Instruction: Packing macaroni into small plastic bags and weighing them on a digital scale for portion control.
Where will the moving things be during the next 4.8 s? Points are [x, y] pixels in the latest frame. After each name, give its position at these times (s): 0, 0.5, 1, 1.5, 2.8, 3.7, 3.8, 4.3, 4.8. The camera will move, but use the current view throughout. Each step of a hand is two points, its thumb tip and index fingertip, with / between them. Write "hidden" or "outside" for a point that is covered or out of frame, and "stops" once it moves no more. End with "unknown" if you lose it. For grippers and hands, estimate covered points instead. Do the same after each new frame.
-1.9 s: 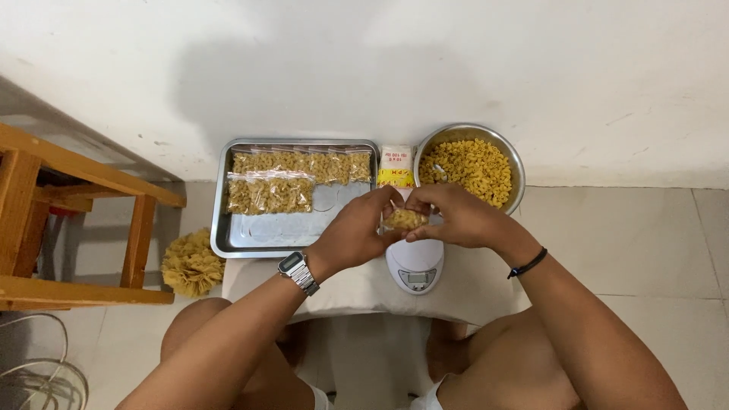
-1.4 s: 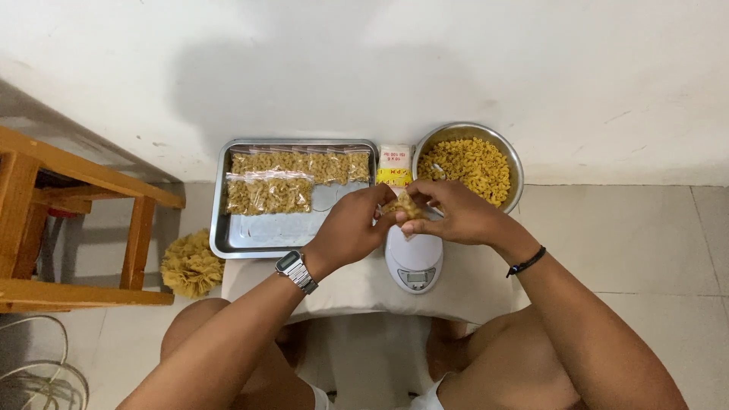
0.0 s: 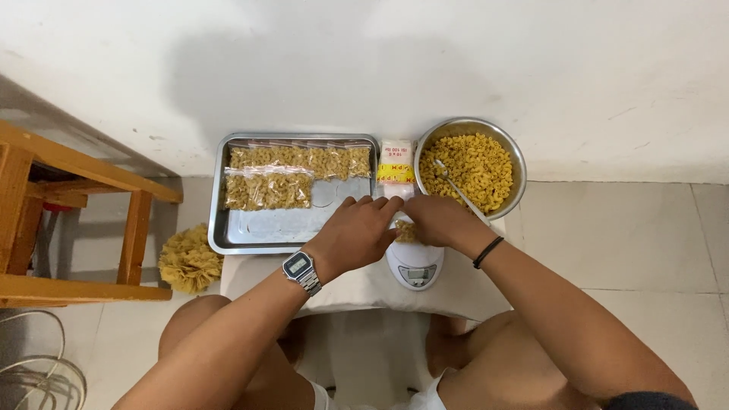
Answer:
small clear bag of macaroni: [407, 230] [406, 230] [402, 235] hidden [402, 192] [399, 208] [398, 206] [395, 210] [397, 204]
left hand: [392, 230]/[396, 207] [392, 230]/[396, 208] [391, 233]/[395, 213] [386, 239]/[394, 200] [397, 212]/[397, 187] [413, 223]/[393, 202] [411, 219]/[391, 199] [413, 219]/[393, 206] [405, 218]/[388, 200]
right hand: [419, 230]/[410, 220] [421, 231]/[415, 224] [415, 231]/[408, 222] [404, 247]/[409, 238] [421, 197]/[416, 190] [420, 190]/[423, 208] [418, 186]/[421, 201] [406, 206]/[401, 200] [406, 200]/[405, 212]

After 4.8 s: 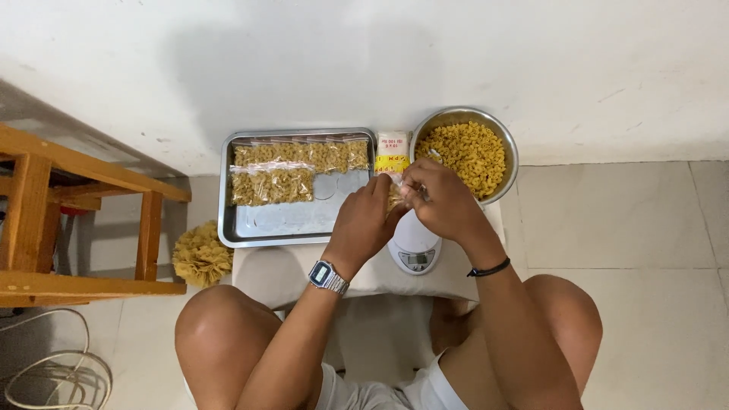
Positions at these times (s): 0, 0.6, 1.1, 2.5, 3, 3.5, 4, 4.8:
metal spoon: [439, 158] [448, 168] [452, 173] [451, 147] [449, 156] [449, 158] [473, 147] [452, 151]
left hand: [406, 205]/[390, 188] [412, 202]/[392, 178] [406, 193]/[385, 172] [413, 189]/[390, 174] stops
right hand: [406, 187]/[405, 198] [414, 185]/[405, 179] [469, 180]/[470, 167] [479, 122]/[468, 139] [472, 126]/[466, 144] [475, 130]/[469, 144] [512, 120]/[504, 130] [474, 129]/[468, 142]

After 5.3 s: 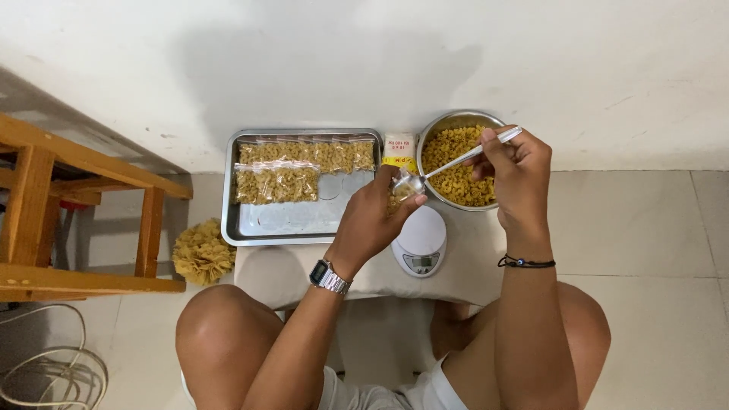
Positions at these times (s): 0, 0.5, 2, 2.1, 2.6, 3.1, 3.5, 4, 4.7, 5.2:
metal spoon: [461, 158] [461, 159] [465, 159] [464, 159] [475, 158] [506, 146] [470, 157] [475, 157] [510, 133] [461, 174]
left hand: [425, 194]/[399, 177] [426, 196]/[400, 177] [431, 210]/[413, 184] [431, 208]/[411, 183] [431, 207]/[411, 183] [430, 208]/[408, 181] [429, 204]/[406, 178] [433, 206]/[408, 180] [412, 189]/[401, 171] [386, 171]/[397, 178]
right hand: [490, 129]/[480, 146] [489, 130]/[481, 146] [491, 128]/[483, 144] [487, 130]/[482, 145] [509, 131]/[500, 140] [547, 117]/[538, 128] [491, 128]/[486, 145] [499, 126]/[492, 144] [535, 118]/[531, 124] [485, 185]/[474, 181]

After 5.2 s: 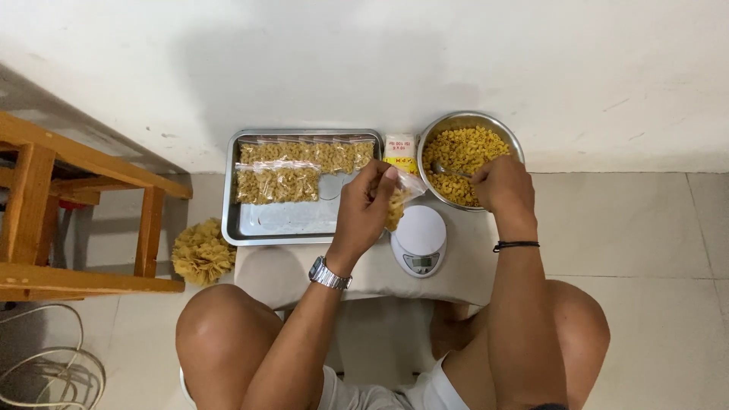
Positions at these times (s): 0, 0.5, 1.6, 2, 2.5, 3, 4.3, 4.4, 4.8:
small clear bag of macaroni: [400, 197] [406, 201] [405, 201] [401, 198] [398, 181] [403, 195] [418, 216] [417, 221] [415, 227]
left hand: [388, 171]/[398, 177] [397, 176]/[402, 184] [397, 180]/[402, 184] [392, 176]/[396, 179] [397, 192]/[379, 157] [414, 203]/[399, 177] [406, 185]/[388, 165] [407, 187]/[389, 168] [410, 194]/[399, 180]
right hand: [485, 186]/[474, 181] [445, 162]/[443, 165] [411, 176]/[406, 183] [413, 180]/[411, 183] [427, 195]/[423, 166] [417, 205]/[412, 196] [432, 221]/[427, 209] [429, 225]/[424, 219] [425, 220]/[422, 214]

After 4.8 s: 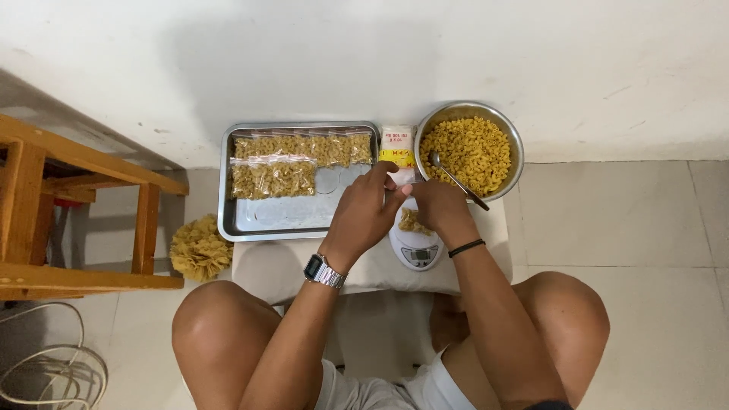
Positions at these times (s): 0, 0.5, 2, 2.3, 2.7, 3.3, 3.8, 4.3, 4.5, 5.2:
small clear bag of macaroni: [413, 220] [410, 219] [394, 187] [394, 185] [399, 189] [397, 182] [397, 180] [397, 180] [397, 181] [403, 183]
metal spoon: [458, 182] [458, 182] [458, 182] [458, 182] [458, 182] [460, 174] [461, 171] [487, 125] [490, 136] [467, 148]
left hand: [407, 187]/[396, 172] [403, 190]/[396, 174] [416, 200]/[392, 171] [406, 197]/[395, 181] [422, 197]/[401, 182] [408, 187]/[390, 175] [415, 187]/[391, 173] [414, 186]/[390, 173] [415, 188]/[391, 176] [419, 191]/[399, 174]
right hand: [424, 212]/[421, 206] [426, 206]/[416, 205] [409, 181]/[402, 174] [406, 182]/[403, 183] [398, 165]/[425, 186] [425, 143]/[424, 155] [470, 176]/[468, 184] [488, 118]/[487, 120] [514, 111]/[502, 130] [479, 121]/[470, 146]

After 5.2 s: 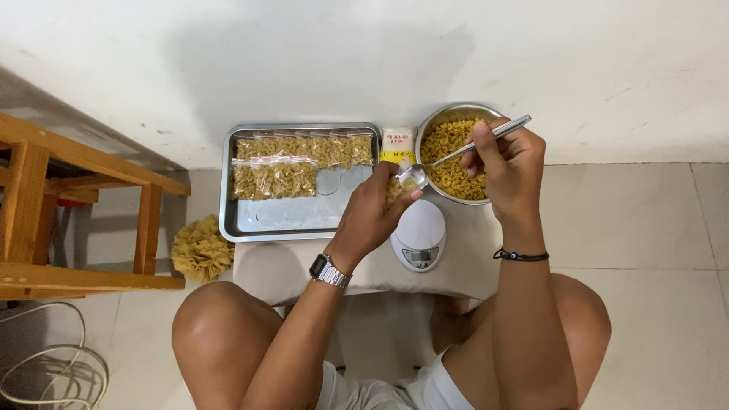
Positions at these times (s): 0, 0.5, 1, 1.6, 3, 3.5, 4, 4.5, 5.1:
small clear bag of macaroni: [404, 182] [404, 183] [405, 183] [408, 184] [403, 196] [404, 205] [403, 202] [403, 199] [403, 169]
metal spoon: [469, 147] [478, 137] [472, 145] [476, 143] [450, 150] [450, 150] [450, 150] [450, 150] hidden
left hand: [420, 191]/[400, 174] [424, 193]/[401, 174] [419, 194]/[402, 174] [419, 195]/[405, 178] [389, 169]/[395, 170] [395, 177]/[401, 177] [395, 175]/[399, 175] [394, 172]/[398, 174] [399, 175]/[375, 150]
right hand: [480, 120]/[472, 146] [494, 114]/[482, 137] [484, 116]/[475, 145] [489, 114]/[480, 141] [445, 165]/[447, 163] [412, 181]/[409, 180] [412, 178]/[407, 180] [411, 177]/[405, 178] [427, 174]/[422, 158]

